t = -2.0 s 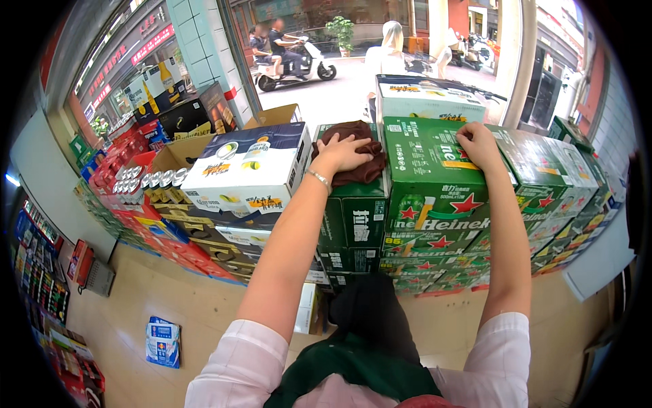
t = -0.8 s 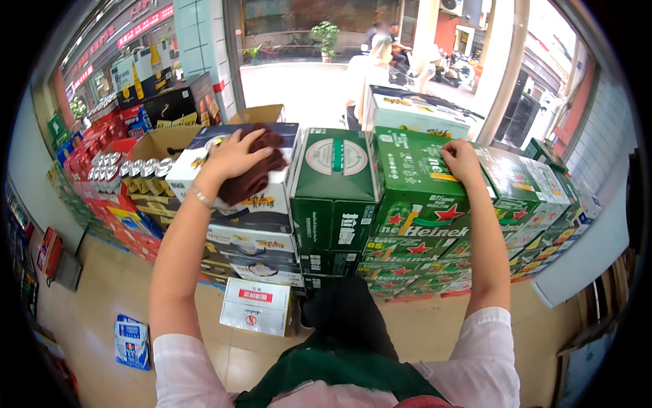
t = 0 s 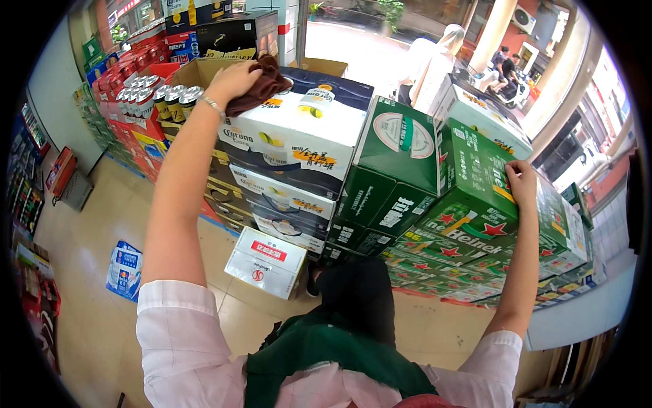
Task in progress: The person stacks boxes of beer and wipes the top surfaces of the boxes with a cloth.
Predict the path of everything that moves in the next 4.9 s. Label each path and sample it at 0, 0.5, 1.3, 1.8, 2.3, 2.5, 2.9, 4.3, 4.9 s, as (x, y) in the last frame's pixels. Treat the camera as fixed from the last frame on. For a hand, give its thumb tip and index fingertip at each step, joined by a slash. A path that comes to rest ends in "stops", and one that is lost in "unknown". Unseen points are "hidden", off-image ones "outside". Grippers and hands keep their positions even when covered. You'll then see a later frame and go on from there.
brown cloth: (258, 86) (323, 133) (298, 91) (298, 94) (300, 99) (304, 105) (325, 98) (325, 97) (324, 108)
left hand: (264, 71)/(260, 63) (341, 121)/(346, 98) (310, 81)/(305, 66) (307, 84)/(300, 68) (310, 89)/(305, 71) (320, 97)/(316, 76) (340, 91)/(336, 71) (338, 89)/(333, 69) (339, 101)/(337, 78)

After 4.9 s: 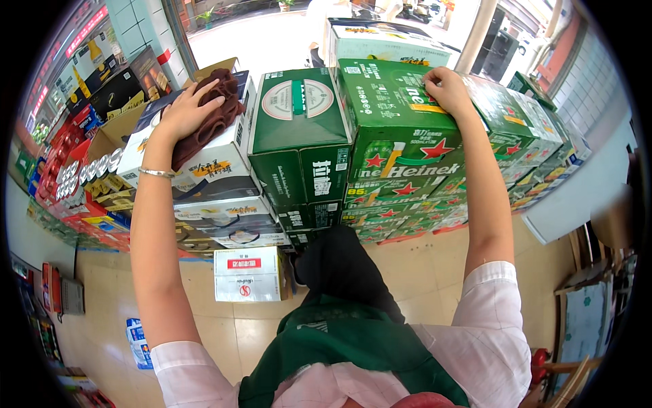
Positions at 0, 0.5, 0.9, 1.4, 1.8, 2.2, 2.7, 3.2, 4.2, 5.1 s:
brown cloth: (212, 114) (220, 136) (233, 111) (233, 98) (203, 101) (184, 105) (173, 135) (222, 146) (192, 109) (169, 151)
left hand: (220, 101)/(214, 80) (227, 120)/(229, 90) (243, 98)/(242, 71) (244, 85)/(241, 62) (209, 87)/(207, 73) (184, 95)/(178, 83) (175, 123)/(168, 105) (227, 138)/(215, 108) (196, 93)/(185, 80) (172, 142)/(163, 119)
right hand: (427, 82)/(428, 80) (427, 82)/(427, 81) (428, 83)/(430, 83) (431, 85)/(433, 84) (431, 85)/(434, 85) (429, 84)/(432, 83) (427, 83)/(429, 80) (426, 83)/(427, 80) (440, 84)/(434, 77) (432, 81)/(427, 72)

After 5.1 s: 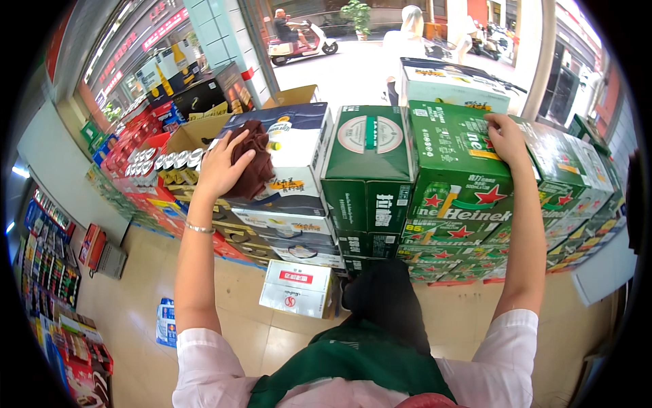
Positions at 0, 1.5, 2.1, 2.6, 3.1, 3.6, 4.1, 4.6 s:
brown cloth: (250, 161) (288, 116) (258, 130) (256, 160) (335, 174) (317, 123) (254, 124) (250, 150)
left hand: (253, 154)/(247, 132) (291, 103)/(280, 102) (262, 119)/(253, 104) (256, 152)/(251, 134) (351, 166)/(341, 149) (326, 107)/(312, 94) (257, 107)/(249, 110) (242, 141)/(233, 131)
right hand: (492, 127)/(489, 117) (495, 124)/(492, 118) (494, 125)/(490, 119) (491, 123)/(489, 120) (498, 109)/(496, 118) (499, 115)/(498, 120) stops

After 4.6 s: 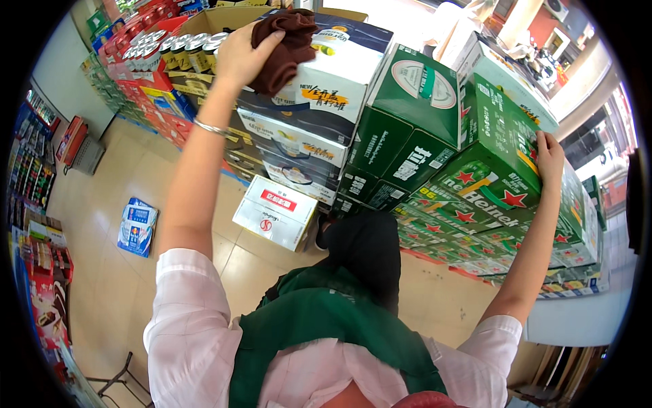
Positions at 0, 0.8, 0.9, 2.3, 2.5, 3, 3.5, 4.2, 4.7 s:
brown cloth: (284, 49) (362, 144) (351, 145) (259, 144) (233, 152) (333, 181) (336, 188) (330, 185) (330, 184)
left hand: (281, 35)/(271, 24) (347, 154)/(365, 142) (342, 158)/(360, 145) (239, 142)/(245, 136) (222, 145)/(228, 142) (334, 176)/(337, 177) (337, 179)/(337, 183) (339, 183)/(331, 178) (339, 181)/(333, 175)

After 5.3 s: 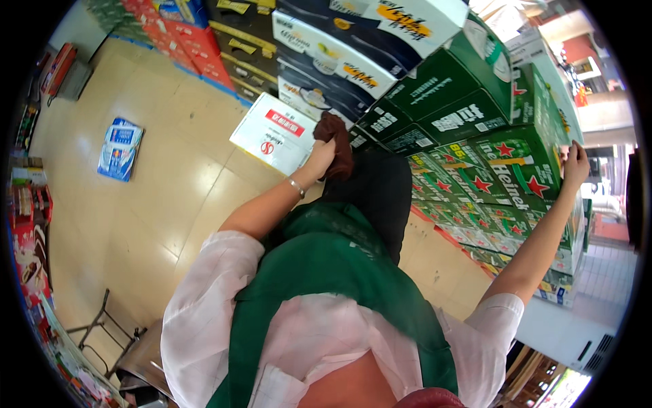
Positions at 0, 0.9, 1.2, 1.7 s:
brown cloth: (335, 145) (468, 67) (475, 43) (478, 44)
left hand: (335, 135)/(341, 137) outside (444, 11)/outside (449, 11)/outside
right hand: (572, 146)/(571, 143) (463, 46)/(471, 36) (464, 18)/(475, 19) (460, 27)/(472, 20)

